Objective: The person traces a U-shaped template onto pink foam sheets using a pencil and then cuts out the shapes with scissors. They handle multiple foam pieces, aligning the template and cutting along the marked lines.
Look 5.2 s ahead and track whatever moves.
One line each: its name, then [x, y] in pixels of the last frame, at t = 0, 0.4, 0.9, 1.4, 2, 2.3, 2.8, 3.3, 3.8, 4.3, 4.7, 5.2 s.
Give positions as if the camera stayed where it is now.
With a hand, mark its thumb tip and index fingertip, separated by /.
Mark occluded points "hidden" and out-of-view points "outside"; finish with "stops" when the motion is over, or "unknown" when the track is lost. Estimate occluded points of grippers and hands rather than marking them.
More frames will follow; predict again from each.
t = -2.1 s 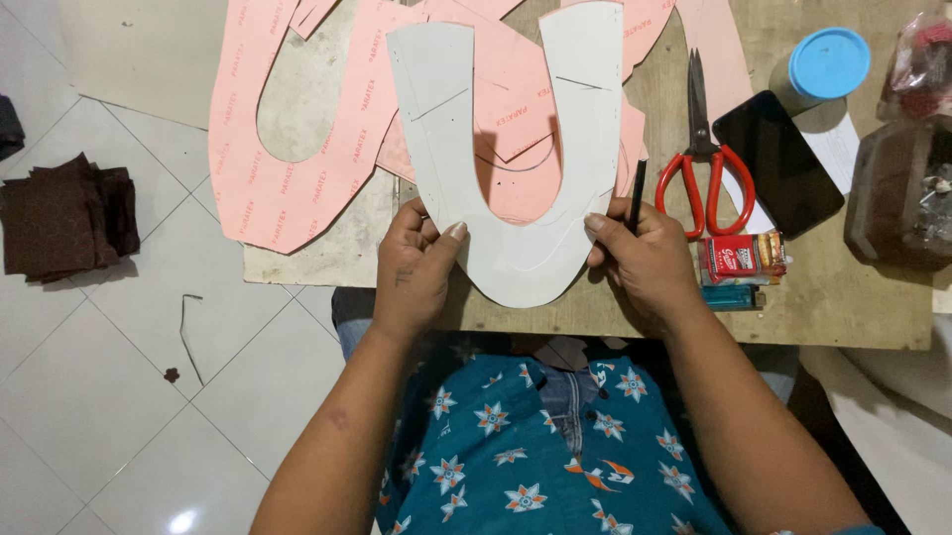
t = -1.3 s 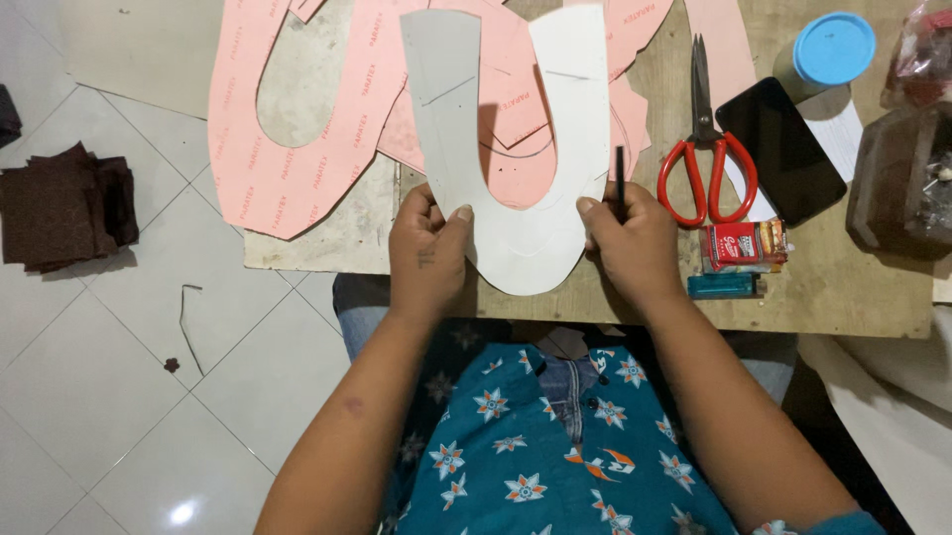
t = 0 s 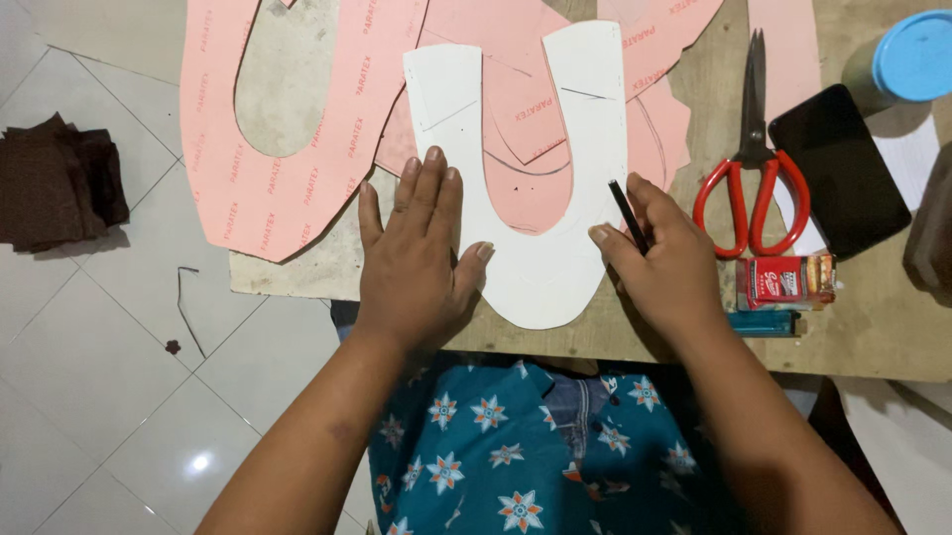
black pencil: [629, 217] [630, 220] [631, 216] [633, 216] [633, 216] [633, 217] [691, 214] [643, 234] [635, 235] [632, 239] [628, 243] [622, 246]
left hand: [482, 250]/[447, 173] [483, 246]/[466, 180] stops
right hand: [598, 233]/[637, 181] [597, 232]/[638, 178] [597, 235]/[637, 186] [596, 235]/[634, 183] [596, 235]/[628, 181] [596, 235]/[629, 180] [677, 189]/[616, 208] [576, 239]/[579, 221] [569, 241]/[574, 223] [565, 240]/[572, 226] [564, 243]/[566, 229] [562, 247]/[562, 234]

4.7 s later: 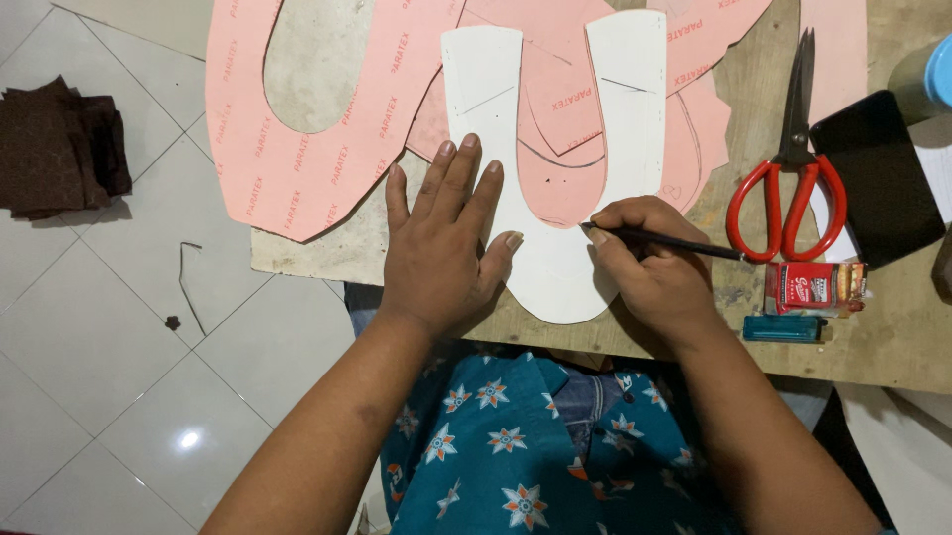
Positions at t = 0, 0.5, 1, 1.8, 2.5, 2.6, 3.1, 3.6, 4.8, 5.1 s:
black pencil: [663, 241] [658, 244] [632, 253] [629, 251] [661, 255] [670, 252] [656, 253] [653, 252] [645, 255] [640, 255]
right hand: [597, 238]/[600, 223] [594, 242]/[596, 228] [579, 248]/[577, 230] [577, 248]/[574, 233] [602, 243]/[605, 231] [610, 245]/[617, 231] [597, 248]/[600, 233] [595, 249]/[598, 234] [586, 250]/[589, 234] [583, 250]/[585, 233]

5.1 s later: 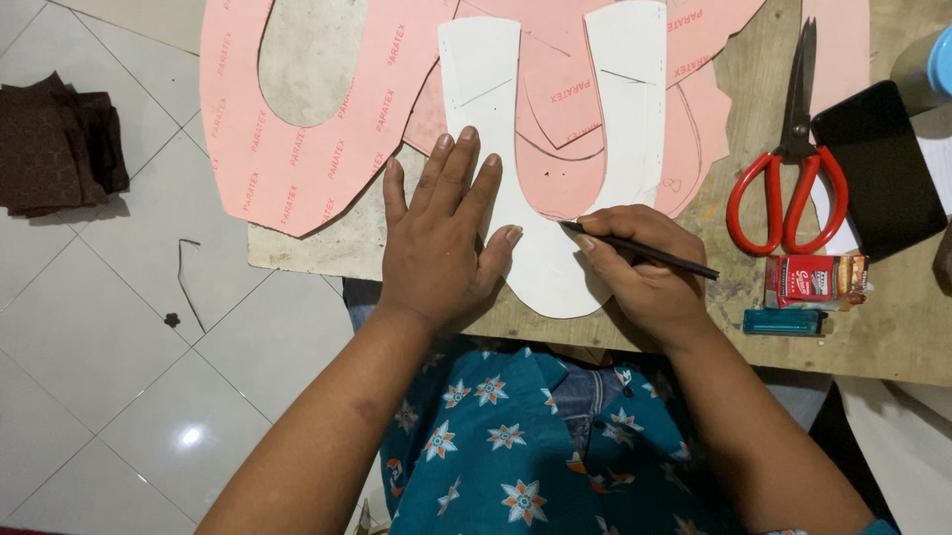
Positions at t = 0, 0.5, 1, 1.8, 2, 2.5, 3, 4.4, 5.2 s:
white U-shaped template: [555, 266] [558, 268] [580, 346] outside outside [667, 441] [652, 441] stops
black pencil: [640, 248] [638, 245] [664, 152] [771, 190] [730, 202] [716, 187] hidden [700, 206] [662, 171]
plain pink U-shaped foam piece: hidden hidden hidden [639, 170] [580, 231] [377, 214] [468, 152] [527, 247] [523, 242]
left hand: [514, 230]/[492, 160] [513, 231]/[492, 161] [514, 243]/[491, 167] [501, 267]/[523, 213] [461, 239]/[500, 216] [298, 225]/[331, 171] [427, 139]/[424, 93] [515, 259]/[516, 213] [513, 258]/[518, 218]
right hand: [582, 244]/[585, 227] [589, 242]/[590, 225] [626, 187]/[669, 157] [710, 191]/[691, 184] [682, 219]/[673, 206] [670, 218]/[702, 179] [665, 234]/[677, 196] [620, 221]/[622, 206] [580, 202]/[578, 195]

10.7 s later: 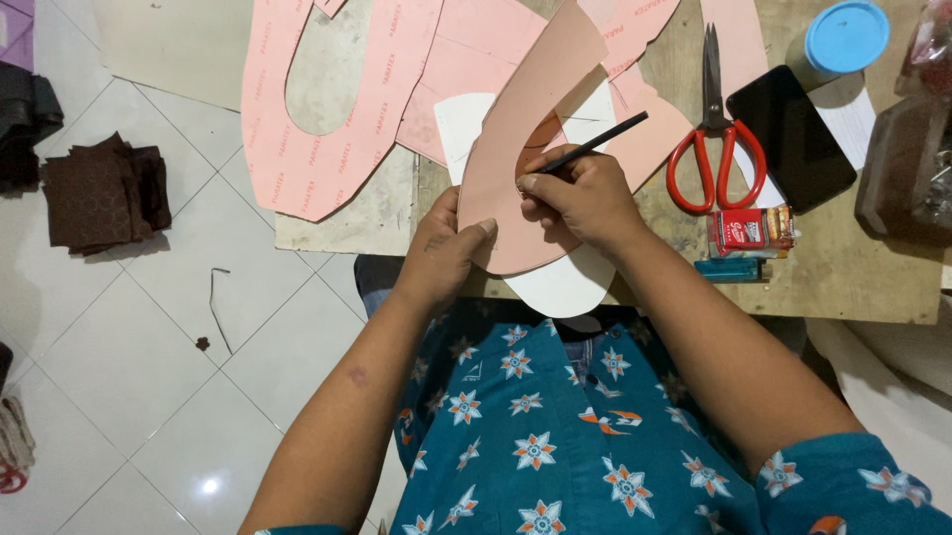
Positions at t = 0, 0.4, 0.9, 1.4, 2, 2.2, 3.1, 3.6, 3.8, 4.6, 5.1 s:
black pencil: [585, 147] [585, 148] [585, 147] [585, 148] [585, 149] [584, 148] [585, 148] [582, 147] [582, 146] [609, 142] [625, 164]
right hand: [527, 179]/[533, 177] [526, 181]/[532, 178] [526, 182]/[533, 180] [527, 180]/[532, 180] [529, 180]/[532, 178] [526, 180]/[532, 177] [526, 186]/[532, 188] [527, 188]/[533, 186] [527, 188]/[534, 188] [543, 180]/[542, 172] [560, 190]/[561, 182]

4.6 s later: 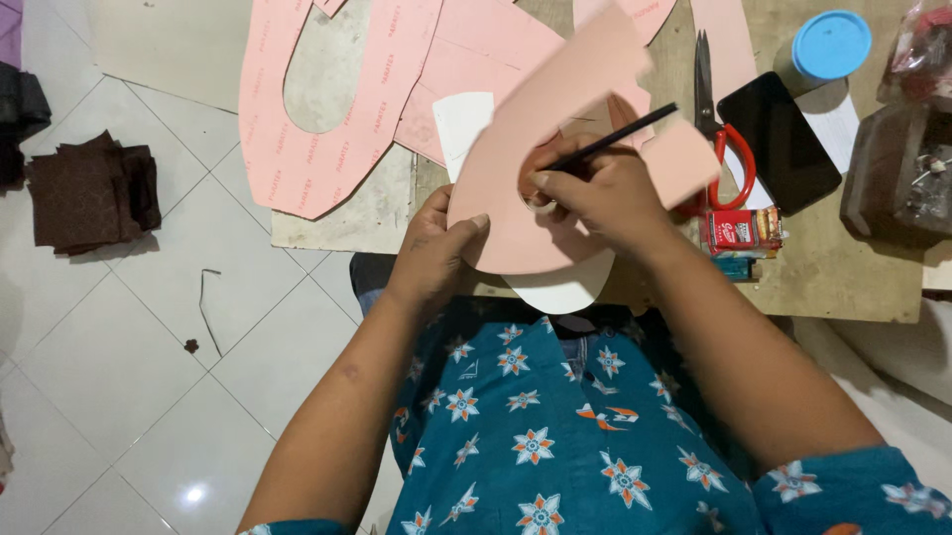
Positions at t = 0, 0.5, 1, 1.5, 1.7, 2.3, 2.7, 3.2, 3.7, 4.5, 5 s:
black pencil: [605, 143] [620, 164] [600, 154] [591, 151] stops
plain pink U-shaped foam piece: [495, 205] [498, 197] [488, 165] stops
left hand: [482, 220]/[482, 191] [494, 216]/[487, 187] [477, 176]/[475, 146] stops
right hand: [541, 179]/[540, 171] [556, 189]/[557, 182] [542, 164]/[542, 157] [533, 166]/[535, 158] [531, 166]/[531, 160] stops

